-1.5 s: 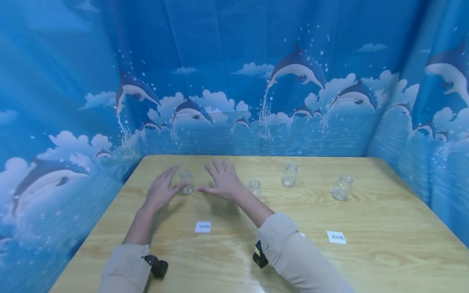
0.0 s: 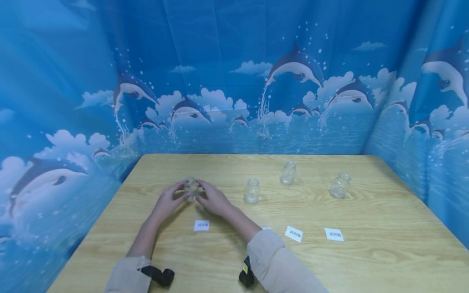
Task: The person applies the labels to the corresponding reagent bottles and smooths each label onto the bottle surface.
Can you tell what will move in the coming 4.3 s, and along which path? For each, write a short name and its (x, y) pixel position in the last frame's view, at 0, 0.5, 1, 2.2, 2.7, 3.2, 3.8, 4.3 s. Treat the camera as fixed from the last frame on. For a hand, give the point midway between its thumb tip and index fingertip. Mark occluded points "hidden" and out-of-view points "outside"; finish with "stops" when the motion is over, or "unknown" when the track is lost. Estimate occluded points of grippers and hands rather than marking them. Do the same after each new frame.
small clear glass bottle: (192, 190) (197, 194) (201, 198) (203, 202) stops
left hand: (187, 187) (191, 192) (197, 196) (198, 220) (199, 225) (200, 224) (198, 219) (198, 219)
right hand: (195, 188) (199, 192) (204, 195) (206, 222) (206, 226) (206, 223) (207, 218) (208, 216)

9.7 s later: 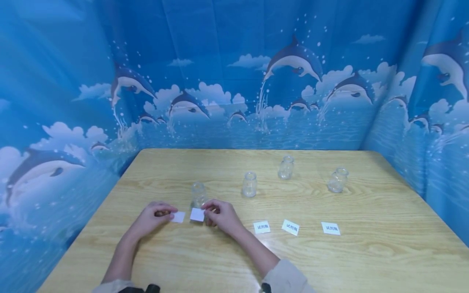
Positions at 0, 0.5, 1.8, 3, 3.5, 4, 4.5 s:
white printed label: (197, 215) (197, 215) (201, 213) (200, 209) stops
left hand: (174, 213) (173, 212) (201, 222) (193, 207) stops

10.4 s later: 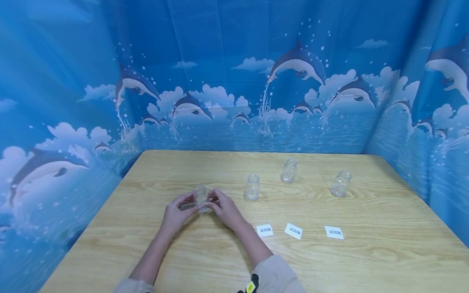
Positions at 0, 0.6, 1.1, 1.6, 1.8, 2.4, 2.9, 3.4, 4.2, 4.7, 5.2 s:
small clear glass bottle: (252, 187) (252, 187) (252, 187) (252, 187) (252, 187) (253, 187) (251, 189) (247, 197) stops
white printed label: (265, 230) (265, 230) (265, 230) (265, 230) (265, 230) (265, 230) (265, 230) (265, 230) (264, 231) (259, 230) (245, 227)
left hand: (195, 200) (194, 201) (194, 202) (190, 190) (204, 187) (246, 184) (248, 187) (243, 194) (252, 221) (255, 230) (241, 226)
right hand: (205, 201) (207, 202) (207, 202) (220, 186) (239, 177) (257, 183) (254, 188) (250, 195) (266, 222) (262, 229) (250, 227)

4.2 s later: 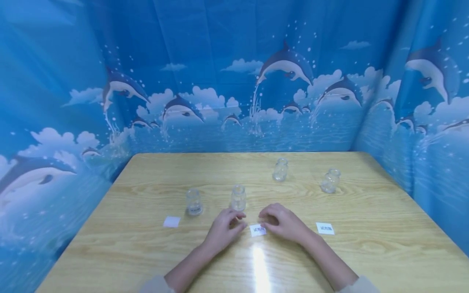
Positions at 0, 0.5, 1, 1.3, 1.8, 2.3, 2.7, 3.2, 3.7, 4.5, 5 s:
white printed label: (257, 230) (252, 229) (238, 226) stops
left hand: (245, 221) (248, 230) (234, 226) (234, 225) (234, 226) (233, 220) (234, 221) (234, 223) (235, 225) (240, 227) (237, 225)
right hand: (259, 221) (256, 229) (243, 227) (244, 226) (243, 226) (244, 219) (244, 218) (244, 218) (243, 218) (239, 227) (239, 224)

